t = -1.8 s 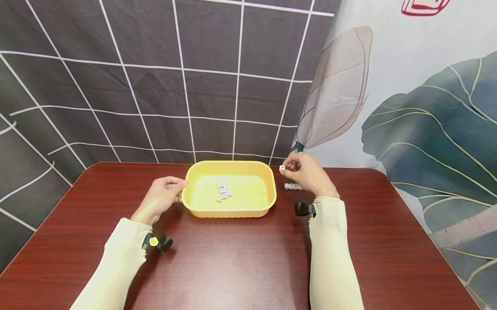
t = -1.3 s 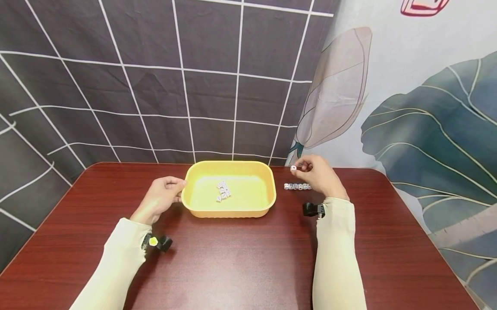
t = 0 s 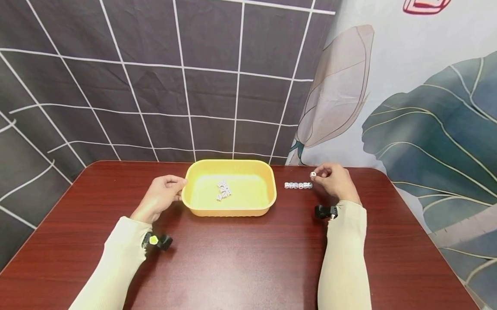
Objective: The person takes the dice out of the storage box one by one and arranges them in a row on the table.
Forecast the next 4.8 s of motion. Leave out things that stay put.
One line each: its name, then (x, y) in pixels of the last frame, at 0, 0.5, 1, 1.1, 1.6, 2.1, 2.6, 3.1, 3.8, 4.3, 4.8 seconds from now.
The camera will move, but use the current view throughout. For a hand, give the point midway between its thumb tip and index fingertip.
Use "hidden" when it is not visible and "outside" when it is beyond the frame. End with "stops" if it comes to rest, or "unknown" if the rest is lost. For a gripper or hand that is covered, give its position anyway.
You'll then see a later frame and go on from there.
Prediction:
right hand: (317, 177) (321, 183) (319, 186) (319, 186) (320, 182) (316, 174) (305, 170) (290, 169) (270, 170) (256, 174) (245, 181)

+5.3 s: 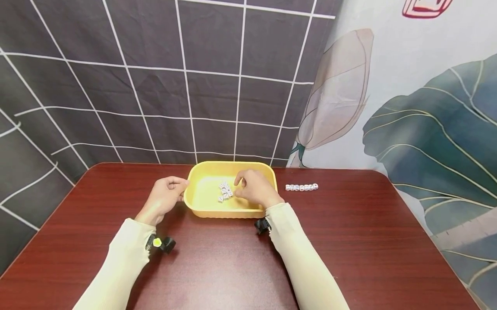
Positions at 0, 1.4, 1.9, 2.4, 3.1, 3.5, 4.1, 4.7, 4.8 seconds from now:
small white die: (231, 194) (234, 190) (238, 186) (244, 183) (255, 177) (263, 173) (273, 171) (286, 168) (290, 168)
right hand: (239, 191) (237, 194) (243, 190) (248, 185) (259, 180) (266, 177) (276, 175) (290, 172) (293, 171)

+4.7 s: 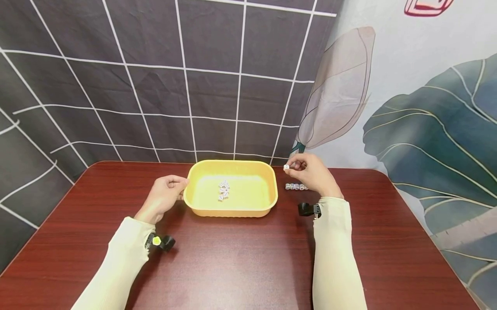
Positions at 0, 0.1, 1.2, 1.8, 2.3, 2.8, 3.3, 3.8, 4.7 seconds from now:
small white die: (286, 167) (290, 167) (316, 172) (323, 179) (320, 184) stops
right hand: (290, 171) (294, 170) (320, 174) (328, 181) (325, 185) (324, 186) (323, 187) (323, 181) (299, 172)

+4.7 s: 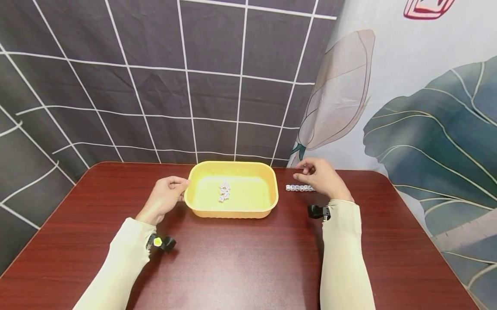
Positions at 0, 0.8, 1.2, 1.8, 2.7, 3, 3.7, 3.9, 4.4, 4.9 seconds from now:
right hand: (299, 173) (277, 172) (266, 174) (248, 180) (234, 191) (233, 196) (233, 199) (231, 198) (237, 198) (236, 197)

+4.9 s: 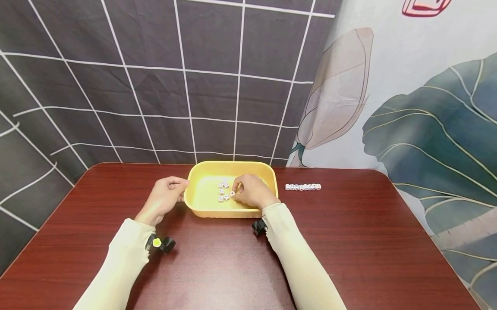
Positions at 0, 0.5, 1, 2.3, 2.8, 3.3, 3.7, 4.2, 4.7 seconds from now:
small white die: (232, 194) (235, 189) (239, 186) (256, 177) (264, 173) (271, 171) (282, 170) (294, 170) (309, 171)
right hand: (235, 197) (239, 193) (243, 190) (260, 180) (267, 177) (274, 174) (286, 174) (298, 173) (314, 175)

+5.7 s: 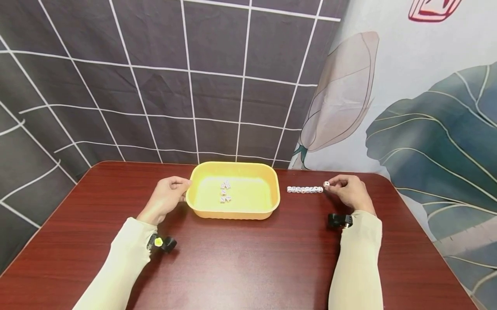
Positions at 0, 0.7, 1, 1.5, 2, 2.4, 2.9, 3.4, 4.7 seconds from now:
right hand: (332, 187) (329, 193) (330, 190) (319, 180) (298, 172) (279, 173) (260, 174) (246, 181) (231, 202)

